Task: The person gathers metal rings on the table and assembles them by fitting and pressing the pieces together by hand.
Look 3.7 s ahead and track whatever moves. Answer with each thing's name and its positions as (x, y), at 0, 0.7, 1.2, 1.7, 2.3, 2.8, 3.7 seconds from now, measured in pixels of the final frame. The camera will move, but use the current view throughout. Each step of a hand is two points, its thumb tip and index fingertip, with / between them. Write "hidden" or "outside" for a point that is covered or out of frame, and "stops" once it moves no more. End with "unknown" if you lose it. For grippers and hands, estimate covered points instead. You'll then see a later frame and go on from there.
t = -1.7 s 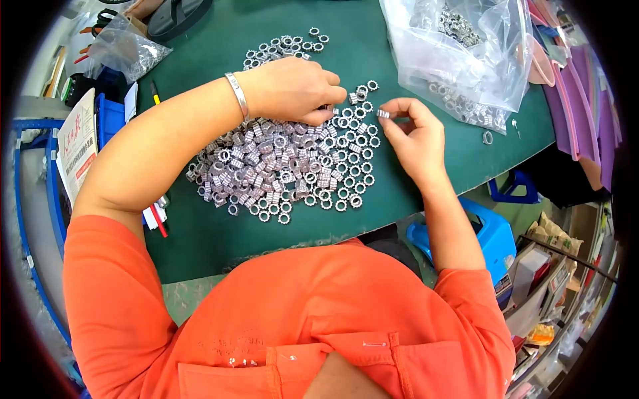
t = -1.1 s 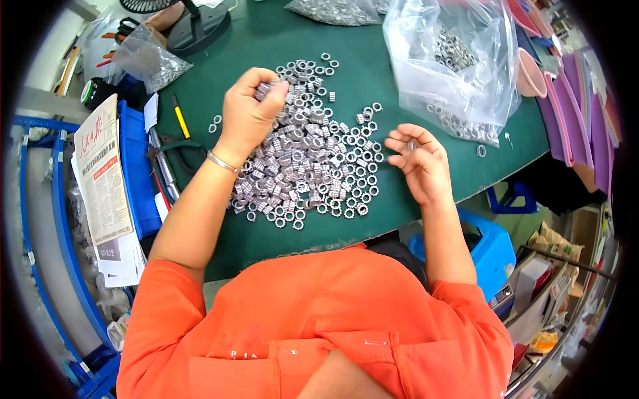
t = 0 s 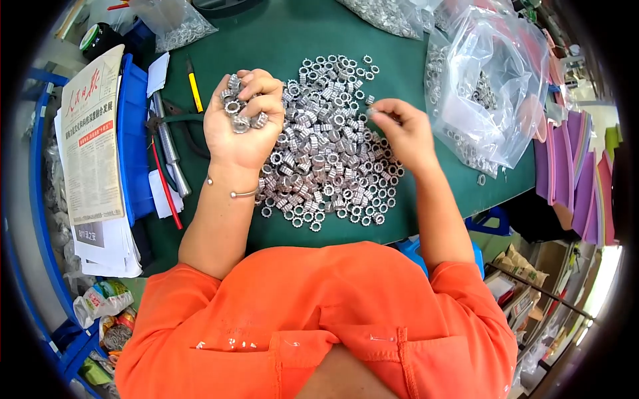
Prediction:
handful of ribbed metal rings: (240, 106) (232, 103) (229, 102) (230, 103) (232, 105) (232, 110) (220, 172)
small bunch of ribbed metal rings: (389, 116) (389, 111) (352, 120) (374, 134) (356, 137) (373, 149) (371, 157)
left hand: (227, 75)/(235, 75) (217, 75)/(224, 75) (215, 74)/(222, 75) (217, 75)/(224, 75) (219, 74)/(226, 76) (219, 81)/(226, 82) (208, 140)/(215, 143)
right hand: (378, 113)/(376, 105) (374, 112)/(378, 103) (334, 123)/(340, 110) (380, 116)/(364, 120) (336, 140)/(343, 135) (376, 127)/(364, 132) (368, 145)/(360, 132)

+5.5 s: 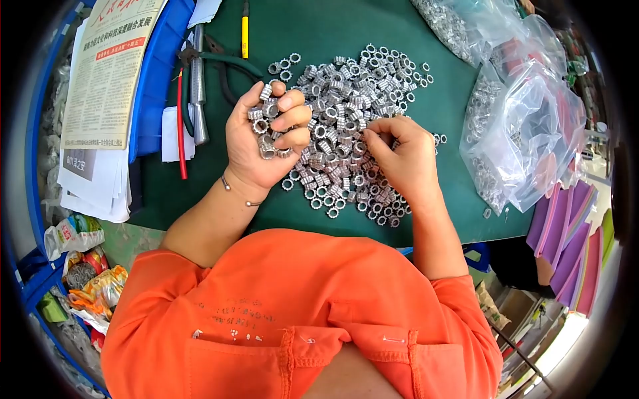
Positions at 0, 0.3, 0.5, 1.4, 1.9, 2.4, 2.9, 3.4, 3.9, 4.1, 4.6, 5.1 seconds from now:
handful of ribbed metal rings: (267, 122) (267, 122) (266, 122) (246, 118) (249, 118) (248, 117) (240, 117) (245, 117) (250, 120) (246, 116) (254, 115) (255, 114)
small bunch of ribbed metal rings: (387, 140) (387, 136) (392, 136) (384, 122) (403, 142) (394, 112) (372, 95) (375, 84) hidden hidden hidden hidden
small bunch of ribbed metal rings: hidden hidden hidden hidden hidden hidden hidden hidden hidden hidden (393, 147) (411, 164)
left hand: (260, 85)/(273, 91) (260, 85)/(273, 91) (260, 85)/(273, 91) (237, 80)/(248, 83) (240, 81)/(251, 85) (240, 80)/(250, 85) (232, 79)/(239, 84) (236, 81)/(246, 84) (242, 79)/(252, 86) (239, 79)/(247, 85) (247, 78)/(257, 82) (249, 78)/(259, 83)
right hand: (364, 136)/(372, 131) (363, 131)/(369, 121) (375, 132)/(373, 126) (368, 116)/(370, 108) (406, 124)/(389, 114) (378, 112)/(377, 107) (354, 93)/(352, 94) (349, 87)/(349, 86) (562, 103)/(553, 108) (548, 118)/(550, 113) (392, 153)/(401, 146) (419, 166)/(415, 154)

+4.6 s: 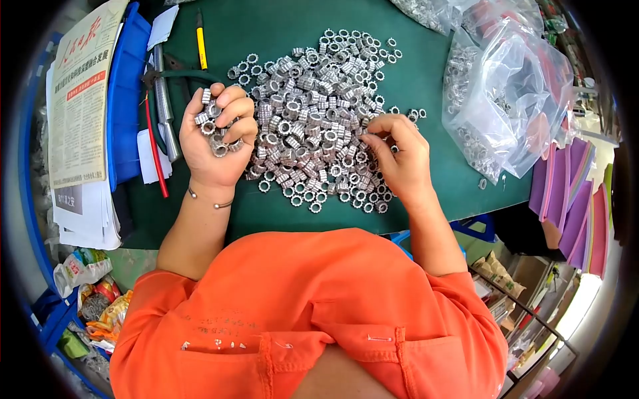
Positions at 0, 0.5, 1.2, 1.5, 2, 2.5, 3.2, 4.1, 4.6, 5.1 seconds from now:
small bunch of ribbed metal rings: (365, 130) (386, 145) (385, 147) (391, 156) (364, 156) (367, 150) (368, 142) (360, 128) (352, 132) (356, 132)
right hand: (366, 137)/(374, 128) (395, 146)/(390, 134) (383, 148)/(385, 140) (399, 151)/(386, 139) (352, 159)/(357, 144) (355, 148)/(352, 139) (349, 143)/(354, 116) (345, 125)/(339, 118) (332, 137)/(334, 105) (335, 135)/(337, 105)

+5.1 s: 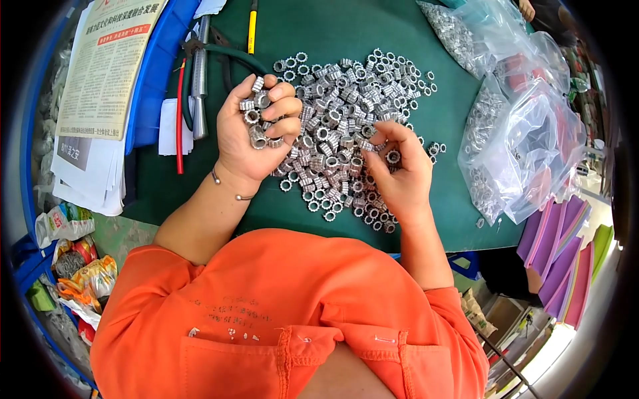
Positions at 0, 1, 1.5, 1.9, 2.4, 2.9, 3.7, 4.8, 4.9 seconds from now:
handful of ribbed metal rings: (256, 114) (253, 111) (256, 119) (273, 128) (278, 137) (283, 140) (302, 140) (328, 134) (335, 136)
small bunch of ribbed metal rings: (389, 155) (357, 200) (407, 214) (376, 200) (421, 210) (423, 206) (410, 199) (484, 196) (539, 177)
right hand: (368, 152)/(379, 125) (343, 210)/(355, 194) (392, 205)/(398, 208) (365, 197)/(368, 191) (427, 195)/(416, 197) (421, 190)/(419, 187) (412, 189)/(404, 169) (506, 176)/(498, 171) (555, 157)/(545, 155)

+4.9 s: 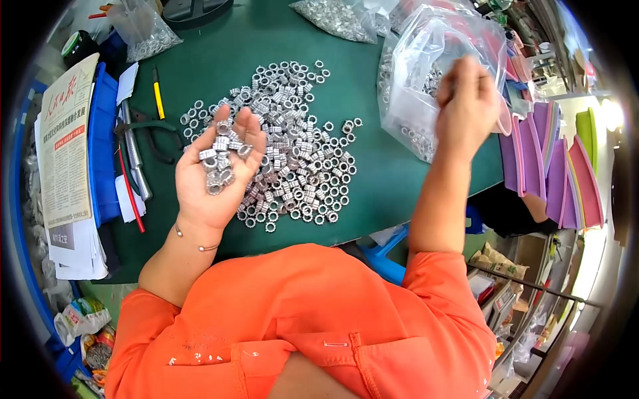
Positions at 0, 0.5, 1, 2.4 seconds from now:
ribbed metal ring: (245, 151) (260, 154) (284, 157) hidden
left hand: (212, 130)/(223, 107) (219, 126)/(243, 102) (204, 129)/(226, 106) (210, 133)/(236, 109)
right hand: (453, 60)/(445, 67) (287, 151)/(289, 135) (273, 154)/(269, 129) (255, 123)/(254, 120)

